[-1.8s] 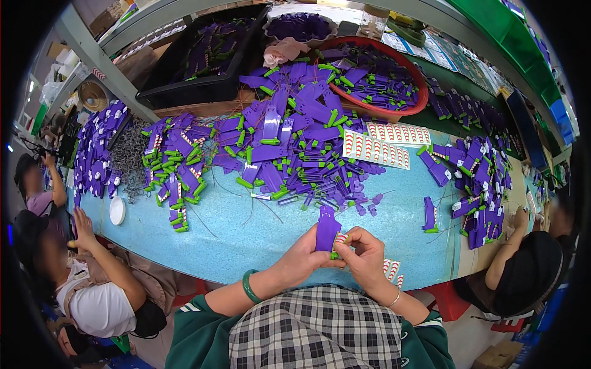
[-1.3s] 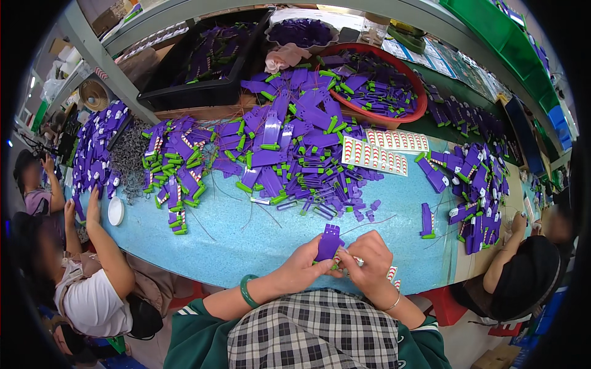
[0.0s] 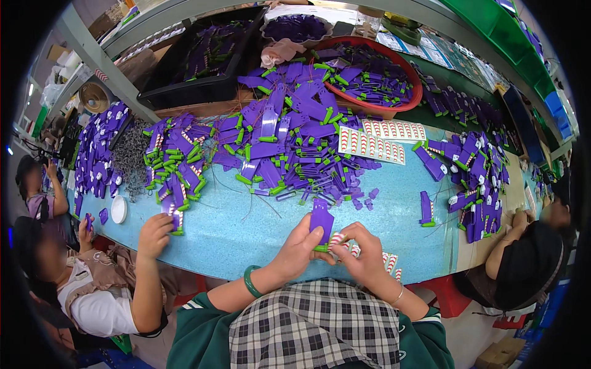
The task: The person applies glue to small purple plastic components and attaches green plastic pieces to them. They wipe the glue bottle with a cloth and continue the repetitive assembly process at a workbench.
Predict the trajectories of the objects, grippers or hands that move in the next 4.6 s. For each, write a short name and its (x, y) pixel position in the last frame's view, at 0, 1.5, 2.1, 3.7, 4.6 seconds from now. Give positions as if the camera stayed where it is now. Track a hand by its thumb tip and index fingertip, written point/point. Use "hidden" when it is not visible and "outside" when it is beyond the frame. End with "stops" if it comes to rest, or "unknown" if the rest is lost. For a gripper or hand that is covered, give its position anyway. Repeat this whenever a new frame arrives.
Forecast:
purple toy body with green base: (321, 226) (332, 239) (338, 258) (368, 218) (348, 235)
red and white teeth sticker: (336, 239) (345, 243) (339, 261) (378, 220) (359, 235)
thin purple insert with green tip: hidden hidden hidden (319, 191) (328, 226)
left hand: (320, 227)/(327, 215) (338, 253)/(344, 242) (341, 248)/(341, 259) (319, 209)/(321, 204) (325, 232)/(326, 222)
right hand: (332, 249)/(339, 243) (341, 242)/(346, 233) (349, 236)/(330, 234) (366, 229)/(364, 218) (354, 245)/(355, 227)

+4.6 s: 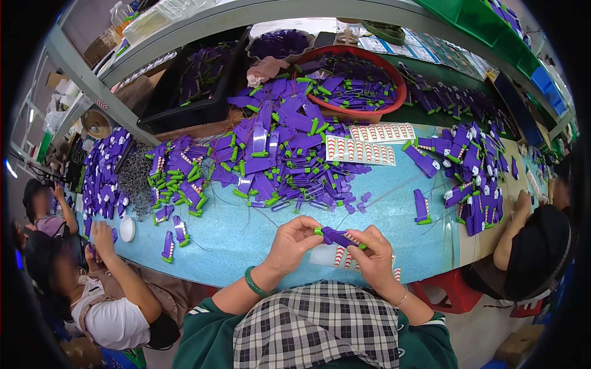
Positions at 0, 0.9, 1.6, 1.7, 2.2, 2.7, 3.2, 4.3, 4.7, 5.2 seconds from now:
purple toy body with green base: (342, 239) (323, 246) (274, 217) (290, 220) (333, 244) (335, 253) (424, 206) stops
purple toy body with green base: hidden hidden hidden hidden hidden hidden (241, 160) (312, 235) (318, 231) (318, 233)
red and white teeth sticker: (352, 238) (331, 248) (283, 217) (296, 223) hidden hidden hidden hidden hidden hidden
red and white teeth sticker: hidden hidden hidden hidden hidden hidden (339, 256) (330, 236) stops
small purple plastic cap: hidden (364, 198) (371, 200) (362, 206) (337, 237) (333, 249) hidden hidden hidden hidden
left hand: (319, 237)/(319, 228) (325, 231)/(330, 242) (272, 210)/(281, 206) (290, 214)/(297, 211) (338, 251)/(335, 244) (342, 253)/(338, 261) (251, 166)/(249, 160) (324, 245)/(326, 242) (319, 241)/(328, 223) (321, 247)/(328, 226)
right hand: (349, 248)/(347, 231) (348, 240)/(349, 240) (373, 202)/(369, 195) (366, 210)/(365, 204) (342, 241)/(346, 238) (339, 244)/(344, 247) (374, 234)/(379, 221) (332, 243)/(337, 237) (327, 241)/(332, 239) (328, 243)/(333, 241)

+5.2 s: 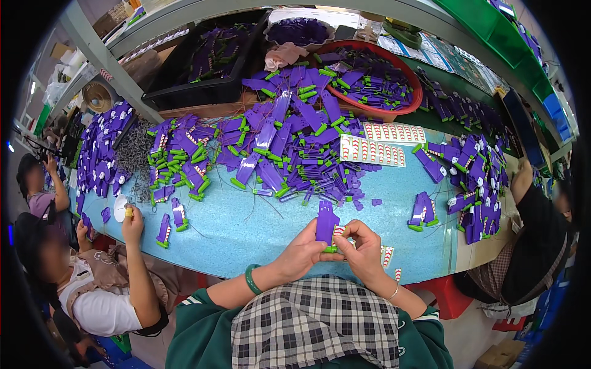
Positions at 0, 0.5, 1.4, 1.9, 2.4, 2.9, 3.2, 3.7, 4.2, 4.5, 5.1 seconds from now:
purple toy body with green base: (326, 227) (329, 232) (332, 248) (332, 244) (348, 261) (350, 242) (380, 215) (374, 227) (354, 250) (341, 242) (316, 214)
red and white teeth sticker: (338, 233) (340, 239) (329, 245) (335, 238) (347, 257) (367, 229) (376, 216) (364, 228) (348, 246) (336, 238) hidden
thin purple insert with green tip: hidden hidden hidden hidden hidden hidden (329, 193) (333, 217) (328, 243) hidden hidden
left hand: (329, 242)/(337, 221) (336, 245)/(340, 231) (334, 236)/(338, 255) (322, 243)/(323, 241) (322, 256)/(326, 262) (333, 245)/(334, 241) (331, 212)/(330, 203) (330, 225)/(332, 211) (334, 251)/(337, 244) (336, 241)/(336, 240) (301, 213)/(303, 209)
right hand: (334, 238)/(340, 236) (339, 239)/(346, 242) (321, 254)/(327, 226) (349, 228)/(337, 222) (331, 236)/(332, 244) (353, 244)/(353, 243) (369, 225)/(368, 215) (354, 239)/(359, 220) (348, 257)/(344, 244) (345, 254)/(342, 243) (379, 204)/(380, 204)

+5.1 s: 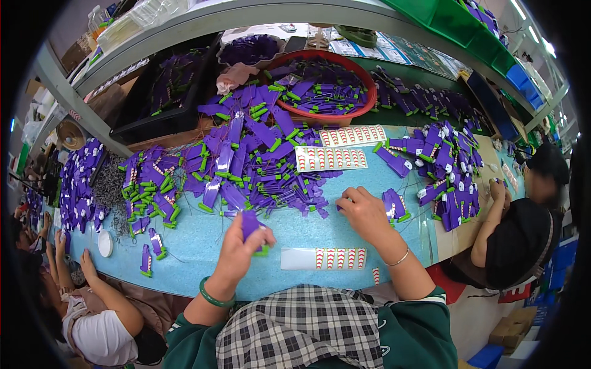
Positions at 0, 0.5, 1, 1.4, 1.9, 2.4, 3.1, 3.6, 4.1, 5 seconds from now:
purple toy body with green base: (253, 232) (270, 234) (294, 254) (295, 260) (365, 218) stops
purple toy body with green base: (235, 196) (235, 196) (235, 196) (235, 196) (237, 201) (279, 238) (293, 244) (286, 238) (293, 235) (297, 242)
red and white teeth sticker: hidden hidden hidden hidden (321, 259) (318, 258) (308, 254) (306, 242) (308, 239) (311, 248)
small purple plastic cap: (340, 207) (326, 232) (310, 246) (307, 252) hidden hidden hidden hidden hidden hidden
left hand: (265, 229)/(266, 225) (286, 233)/(290, 231) (310, 256)/(308, 254) (316, 257)/(314, 264) (242, 197)/(241, 193) (285, 249)/(278, 227) (305, 254)/(306, 254) (301, 246)/(303, 246) (298, 246)/(305, 225) (308, 254)/(313, 242)
right hand: (344, 209)/(345, 208) (331, 229)/(330, 228) (310, 247)/(316, 245) (310, 248)/(316, 248) (350, 236)/(354, 220) (318, 257)/(319, 251) (321, 248)/(324, 245) (312, 247)/(316, 239) (307, 245)/(312, 244) (312, 249)/(320, 250)

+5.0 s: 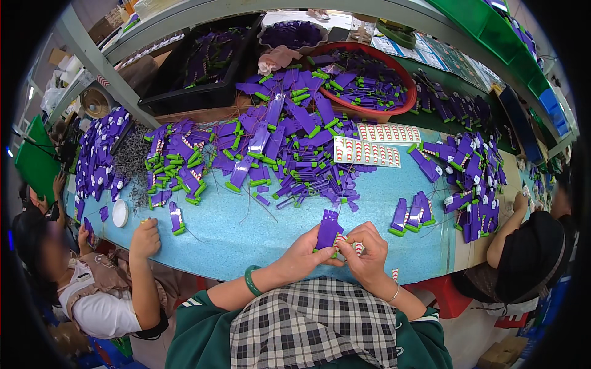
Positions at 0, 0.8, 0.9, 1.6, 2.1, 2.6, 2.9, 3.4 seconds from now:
purple toy body with green base: (328, 232) (336, 253) (323, 237) (336, 260) (353, 233) (346, 229) (335, 229) (336, 237)
red and white teeth sticker: (340, 241) (340, 259) (341, 257) (353, 245) (360, 237) (355, 227) (345, 226) hidden
left hand: (336, 246)/(341, 235) (338, 243)/(335, 252) (326, 241)/(320, 235) (320, 259)/(325, 261) (337, 241)/(336, 233) (315, 224)/(315, 215) (318, 232)/(320, 221) (316, 233)/(320, 226)
right hand: (339, 241)/(348, 243) (347, 232)/(332, 228) (350, 227)/(338, 216) (330, 243)/(326, 258) (347, 247)/(347, 237) (347, 239)/(342, 221) (340, 240)/(333, 223) (348, 247)/(342, 231)

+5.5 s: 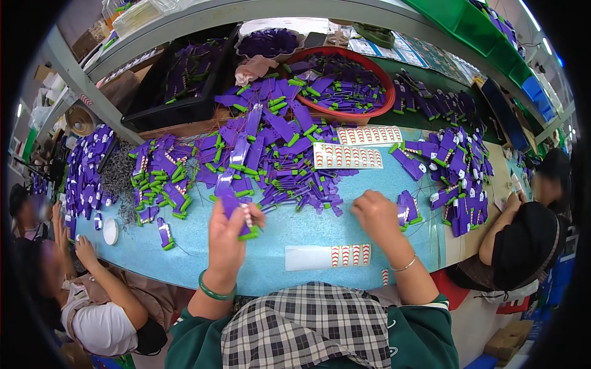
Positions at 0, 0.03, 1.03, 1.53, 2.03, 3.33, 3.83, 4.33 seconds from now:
purple toy body with green base: (236, 213) (233, 212) (315, 251) (390, 222) (418, 231) stops
purple toy body with green base: (223, 183) (223, 183) (223, 183) (223, 183) (230, 182) (296, 232) (302, 229) (304, 235)
red and white teeth sticker: (335, 256) (335, 256) (335, 256) (335, 256) (334, 253) (316, 238) (316, 234) (318, 240)
small purple plastic cap: (347, 212) (347, 212) (320, 246) hidden hidden hidden hidden hidden
left hand: (249, 214)/(252, 208) (236, 204)/(239, 196) (321, 255)/(320, 256) (262, 192)/(253, 177) (236, 193)/(226, 186) (305, 237)/(308, 226) (306, 242)/(313, 222) (316, 247)/(320, 235)
right hand: (354, 209)/(359, 209) (350, 211)/(355, 211) (321, 247)/(326, 244) (395, 210)/(397, 202) (333, 253)/(333, 244) (315, 244)/(320, 239) (314, 242)/(319, 240) (318, 243)/(325, 245)

